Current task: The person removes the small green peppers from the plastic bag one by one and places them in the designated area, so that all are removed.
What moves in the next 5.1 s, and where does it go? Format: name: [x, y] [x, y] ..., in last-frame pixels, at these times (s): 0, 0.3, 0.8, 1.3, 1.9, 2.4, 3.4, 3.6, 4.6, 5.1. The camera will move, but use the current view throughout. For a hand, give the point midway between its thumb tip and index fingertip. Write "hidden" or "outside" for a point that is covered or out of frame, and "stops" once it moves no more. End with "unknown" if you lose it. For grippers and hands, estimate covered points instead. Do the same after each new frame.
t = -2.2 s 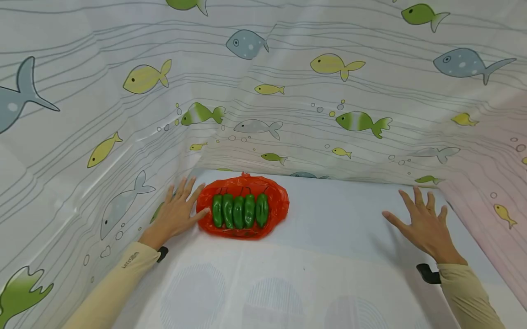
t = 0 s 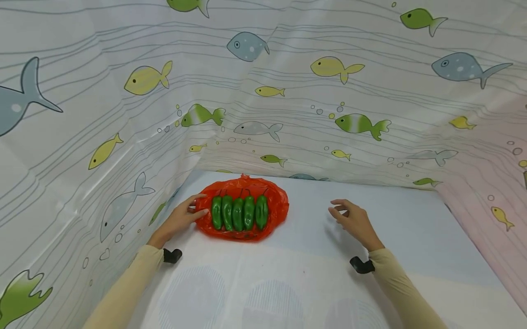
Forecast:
right hand: [326, 207] [318, 203] [301, 201] [285, 199] [267, 197] [259, 199] [254, 199] [255, 199] [253, 201] [250, 204]

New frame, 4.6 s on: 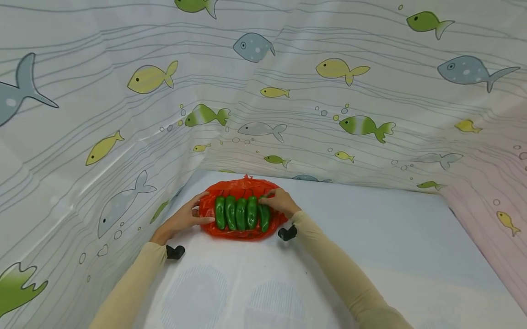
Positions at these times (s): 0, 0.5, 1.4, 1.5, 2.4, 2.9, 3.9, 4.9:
small green pepper: [264, 216] [263, 218] [271, 218] [273, 217] [292, 213] [303, 213] [324, 214] [333, 215]
right hand: [256, 201] [254, 204] [260, 202] [261, 201] [283, 195] [294, 196] [317, 196] [326, 198]

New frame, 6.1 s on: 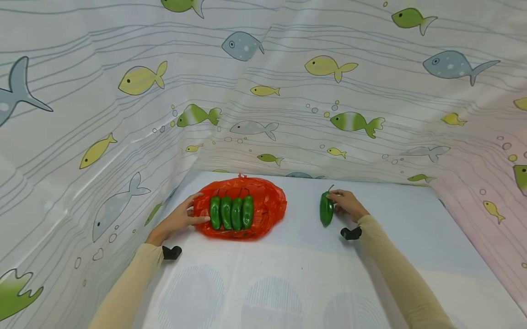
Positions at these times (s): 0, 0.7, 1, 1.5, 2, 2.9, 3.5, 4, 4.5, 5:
right hand: [324, 196] [328, 190] [326, 187] [308, 186] [287, 187] [258, 194] [246, 200] [243, 200] stops

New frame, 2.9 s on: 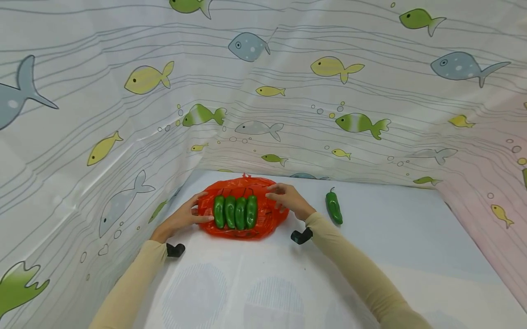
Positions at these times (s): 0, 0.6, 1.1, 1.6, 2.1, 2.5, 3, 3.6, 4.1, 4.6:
small green pepper: [251, 212] [251, 212] [251, 212] [250, 213] [249, 215] [249, 214] [253, 215] [262, 216] [269, 212] [279, 209]
right hand: [262, 194] [251, 200] [247, 200] [247, 203] [246, 201] [247, 198] [249, 198] [255, 197] [263, 194] [273, 190]

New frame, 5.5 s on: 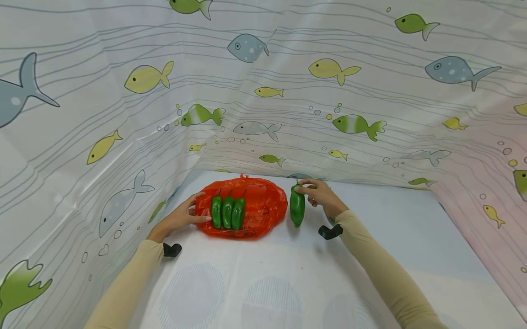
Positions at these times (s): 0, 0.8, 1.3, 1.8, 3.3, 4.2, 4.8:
small green pepper: [297, 207] [314, 206] [323, 206] [335, 207] [344, 209] stops
right hand: [292, 188] [310, 188] [321, 188] [333, 189] [341, 194] [346, 193] [341, 187]

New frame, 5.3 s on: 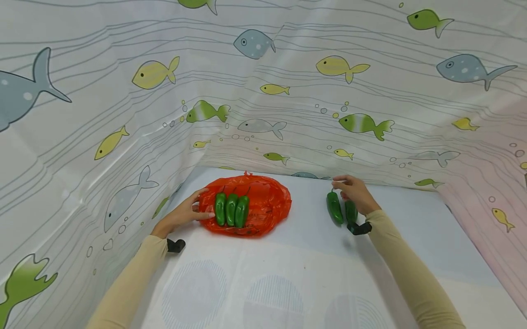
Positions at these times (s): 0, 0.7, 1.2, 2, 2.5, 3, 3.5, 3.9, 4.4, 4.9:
right hand: [329, 182] [313, 180] [295, 184] [268, 189] [255, 194] [248, 197] [242, 200] [240, 202] stops

